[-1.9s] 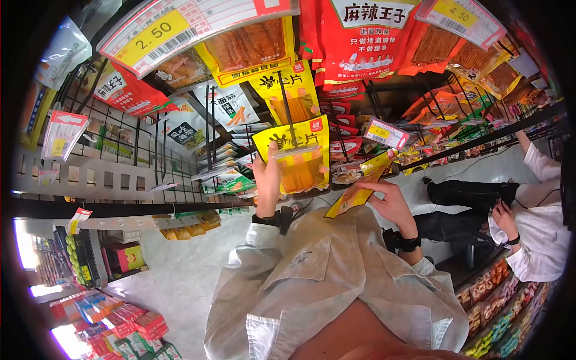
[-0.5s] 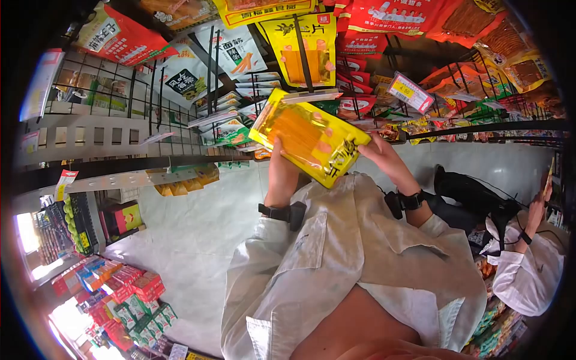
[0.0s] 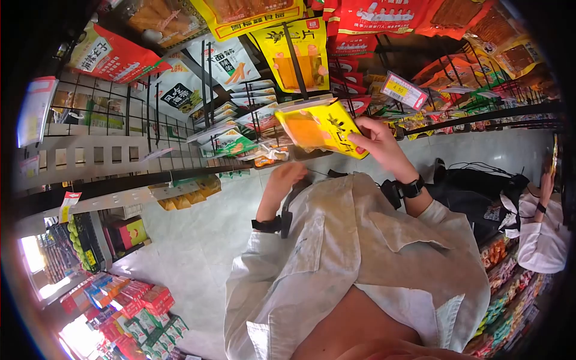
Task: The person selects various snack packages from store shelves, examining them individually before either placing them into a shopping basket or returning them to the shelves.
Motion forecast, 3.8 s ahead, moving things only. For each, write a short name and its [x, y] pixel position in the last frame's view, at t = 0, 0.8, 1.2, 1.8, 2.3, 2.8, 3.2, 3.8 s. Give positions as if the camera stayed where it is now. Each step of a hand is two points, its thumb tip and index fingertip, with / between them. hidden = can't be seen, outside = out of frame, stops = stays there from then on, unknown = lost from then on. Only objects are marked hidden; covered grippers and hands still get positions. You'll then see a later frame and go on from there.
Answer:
yellow snack packet: [322, 129] [305, 121] [300, 109] [290, 55] stops
left hand: [299, 166]/[301, 160] [289, 119]/[284, 111] [282, 106]/[278, 101] [274, 64]/[259, 63] [277, 231]/[273, 230] [278, 259]/[278, 260] [286, 265]/[283, 263] [314, 292]/[309, 289]
right hand: [351, 140]/[348, 130] [334, 102]/[340, 80] [334, 89]/[333, 76] [368, 153]/[365, 149] [384, 211]/[384, 212] [368, 277]/[366, 276] [364, 295]/[363, 293] [394, 252]/[390, 253]

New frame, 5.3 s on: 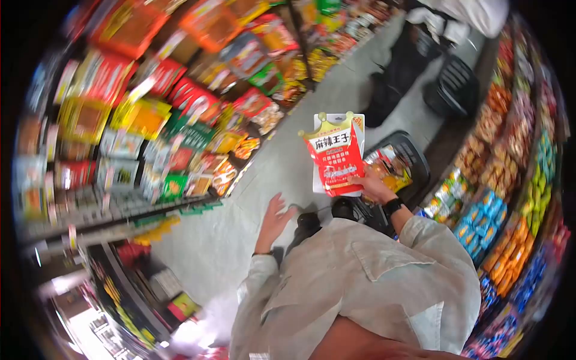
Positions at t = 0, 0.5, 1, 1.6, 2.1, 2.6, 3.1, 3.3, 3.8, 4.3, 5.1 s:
red crown-topped snack pouch: [336, 157] [232, 233] [213, 224] [186, 154] [129, 81] [119, 77] [121, 73] [117, 74] [106, 75] [102, 78] [106, 83]
white seaweed snack pouch: [333, 148] [205, 228] [186, 231] [171, 163] [167, 147] [160, 139] [155, 142] [154, 144] [151, 147] [153, 148] [163, 139]
left hand: [292, 212]/[280, 197] [221, 251]/[218, 237] [190, 243]/[200, 234] [179, 176]/[183, 171] [165, 156]/[169, 152] [159, 153]/[161, 149] [154, 155]/[159, 151] [153, 156]/[157, 152] [150, 157]/[155, 153] [153, 160]/[157, 156] [164, 160]/[163, 147]
right hand: [349, 180]/[345, 171] [227, 251]/[229, 216] [184, 224]/[183, 207] [157, 133]/[158, 130] [93, 73]/[98, 71] [85, 65]/[87, 61] [103, 62]/[92, 62] [94, 63]/[91, 61] [83, 74]/[84, 61] [84, 77]/[84, 60] [169, 134]/[171, 133]

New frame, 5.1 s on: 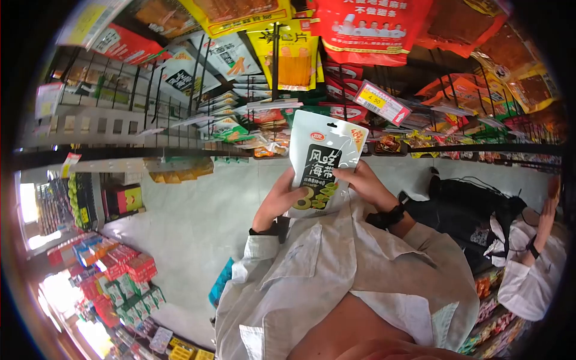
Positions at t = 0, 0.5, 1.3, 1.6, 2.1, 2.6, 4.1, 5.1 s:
white seaweed snack pouch: [324, 165] [304, 171] [194, 145] [190, 137] [188, 105] [184, 81] stops
clear packet of orange-brown snacks: hidden hidden hidden hidden hidden hidden [385, 270] [377, 252]
red crown-topped snack pouch: hidden hidden hidden hidden hidden hidden [393, 263] [389, 250]
left hand: [306, 191]/[310, 165] [297, 199]/[289, 187] [191, 174]/[165, 162] [186, 165]/[163, 156] [186, 143]/[165, 128] [206, 179]/[205, 166] [282, 266]/[279, 264] [263, 271]/[259, 271]
right hand: [337, 171]/[332, 160] [313, 172]/[310, 162] [191, 149]/[193, 141] [185, 140]/[187, 132] [186, 103]/[190, 95] [209, 116]/[215, 109] [356, 283]/[354, 282] [375, 251]/[372, 256]

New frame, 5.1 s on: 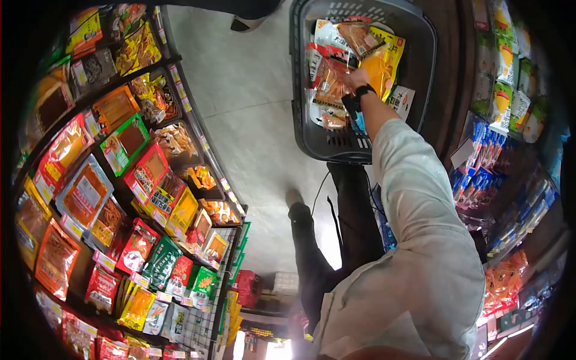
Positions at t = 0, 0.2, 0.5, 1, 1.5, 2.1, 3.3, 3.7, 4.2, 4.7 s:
clear packet of orange-brown snacks: [331, 85] [340, 100] [305, 220] outside [204, 359] outside outside stops
red crown-topped snack pouch: [319, 65] [326, 73] [241, 243] outside outside outside [222, 355] [217, 355] stops
left hand: [297, 314]/[300, 312] [301, 312]/[305, 309] [287, 309]/[283, 302] [237, 358]/[227, 351] [211, 355]/[210, 352] [204, 358]/[205, 355] [220, 342]/[222, 338] [217, 340]/[219, 336] stops
right hand: [337, 78]/[354, 77] [345, 92]/[357, 89] [329, 196]/[327, 163] outside/[213, 357] [204, 357]/[185, 346] outside outside stops

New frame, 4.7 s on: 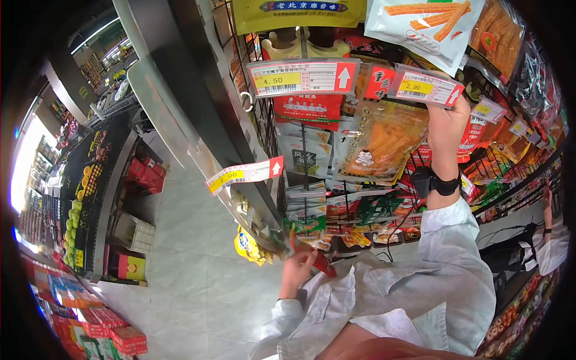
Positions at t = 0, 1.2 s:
clear packet of orange-brown snacks: [384, 133] [376, 104]
red crown-topped snack pouch: [311, 254] [355, 276]
left hand: [316, 254]/[313, 256] [341, 298]/[331, 301]
right hand: [423, 91]/[425, 76] [381, 256]/[380, 224]

